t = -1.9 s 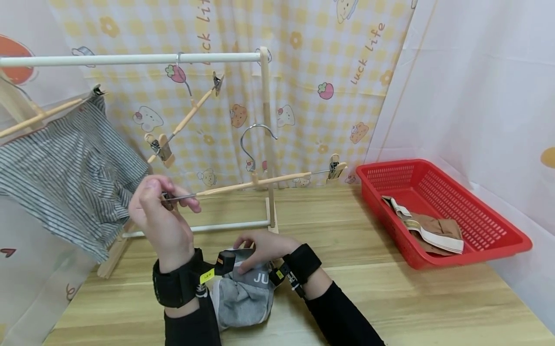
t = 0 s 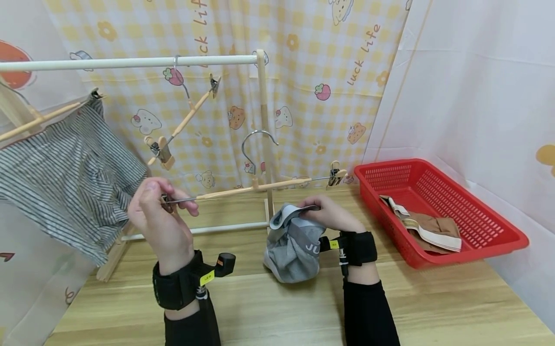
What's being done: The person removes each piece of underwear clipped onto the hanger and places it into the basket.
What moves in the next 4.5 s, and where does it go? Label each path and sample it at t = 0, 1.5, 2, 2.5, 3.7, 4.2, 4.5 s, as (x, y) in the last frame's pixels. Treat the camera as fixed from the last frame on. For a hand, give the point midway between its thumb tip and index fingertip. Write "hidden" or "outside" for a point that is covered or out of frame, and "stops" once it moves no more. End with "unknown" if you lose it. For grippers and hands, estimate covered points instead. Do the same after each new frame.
grey underwear with lettered waistband: (293, 245) (307, 231) (315, 233) (324, 222) (443, 192) (441, 207) (423, 217)
right hand: (295, 217) (319, 198) (328, 200) (337, 193) (411, 173) (422, 172) (407, 166)

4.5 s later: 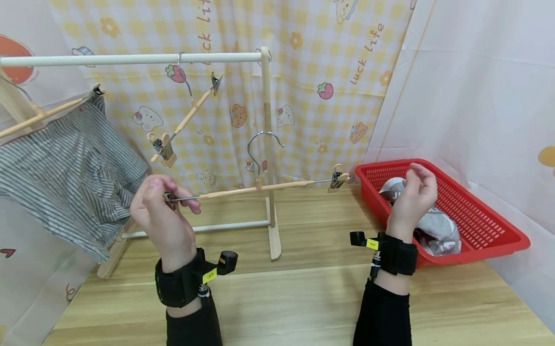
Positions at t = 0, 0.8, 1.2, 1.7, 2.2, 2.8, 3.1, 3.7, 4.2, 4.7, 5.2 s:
wooden clip hanger: (259, 187) (261, 192) (236, 174) (209, 161) (204, 160) (200, 155) (201, 149) (217, 149) (222, 150) (236, 150) (231, 146)
left hand: (163, 188) (163, 188) (136, 194) (107, 205) (103, 209) (105, 210) (122, 205) (151, 199) (157, 196) (164, 185) (162, 178)
right hand: (410, 166) (334, 175) (343, 165) (343, 170) (342, 170) (341, 171) (341, 171) (339, 172) stops

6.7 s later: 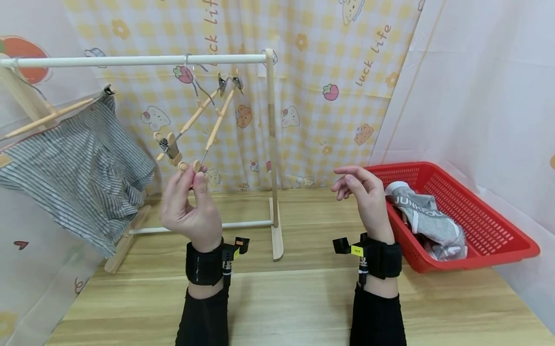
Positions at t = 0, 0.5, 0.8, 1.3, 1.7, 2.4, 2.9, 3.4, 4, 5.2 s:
wooden clip hanger: (220, 117) (227, 102) (228, 108) (239, 109) stops
grey striped boxer shorts: (85, 176) (85, 176) (85, 176) (85, 176) (85, 176) (103, 172) (128, 174) (151, 168) (138, 176) (156, 171)
wooden clip hanger: (55, 115) (55, 115) (55, 115) (55, 115) (55, 115) (60, 116) (75, 110) (112, 110) (124, 114) (133, 112)
left hand: (195, 166) (201, 145) (205, 149) (92, 183) (49, 203) (85, 183) (134, 179) (159, 169) (106, 187) (102, 178)

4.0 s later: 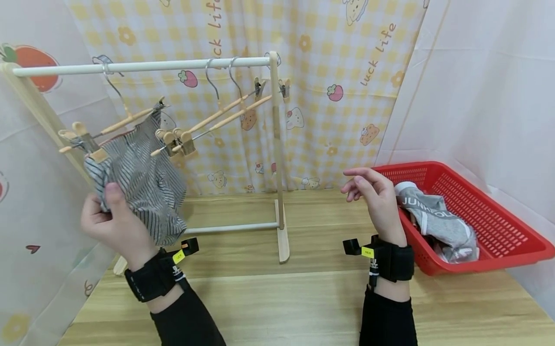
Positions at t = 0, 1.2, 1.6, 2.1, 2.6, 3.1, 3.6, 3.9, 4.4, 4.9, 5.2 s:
grey striped boxer shorts: (144, 180) (161, 175) (161, 175) (161, 175) (163, 175) (159, 173) (155, 172) (162, 172) (154, 167) (162, 198) (168, 201)
wooden clip hanger: (130, 118) (139, 116) (139, 116) (139, 116) (138, 117) (136, 118) (134, 116) (139, 114) (131, 110) (139, 141) (146, 147)
left hand: (112, 191) (109, 182) (134, 168) (131, 182) (106, 144) (114, 146) (95, 137) (90, 133) (78, 137) (83, 176) (91, 183)
right hand: (348, 175) (336, 178) (337, 178) (340, 178) stops

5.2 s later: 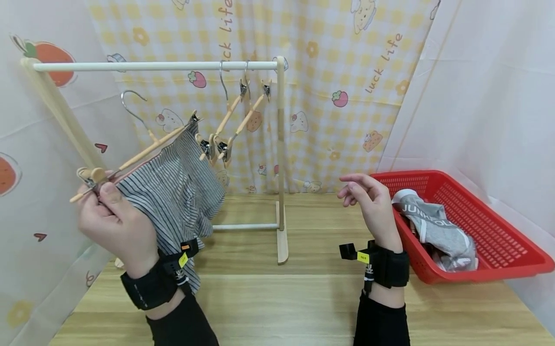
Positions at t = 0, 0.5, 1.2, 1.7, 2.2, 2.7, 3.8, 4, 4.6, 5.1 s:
grey striped boxer shorts: (174, 197) (167, 212) (191, 228) (203, 242) (208, 243) (219, 245) (281, 229) (289, 233) (300, 231) (298, 230)
wooden clip hanger: (156, 144) (155, 164) (198, 187) (218, 202) (231, 208) (240, 212) (277, 180) (289, 180) (300, 182) (302, 184)
left hand: (103, 177) (93, 185) (126, 206) (151, 202) (169, 198) (176, 202) (191, 190) (212, 176) (235, 178) (236, 177)
right hand: (344, 182) (346, 182) (344, 182) (339, 183) (337, 184) (338, 184) (352, 183) (366, 178) (376, 182) (368, 186)

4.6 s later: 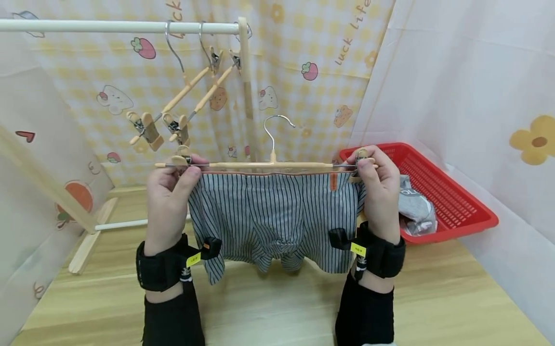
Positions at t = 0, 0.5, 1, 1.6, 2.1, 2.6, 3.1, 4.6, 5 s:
wooden clip hanger: (273, 165) (275, 167) (280, 170) (275, 174) (274, 174) (274, 174) (271, 172) (272, 176) (263, 177)
right hand: (352, 161) (345, 165) (350, 169) (346, 171) (345, 172) (344, 172) (343, 168) (343, 164) (336, 166)

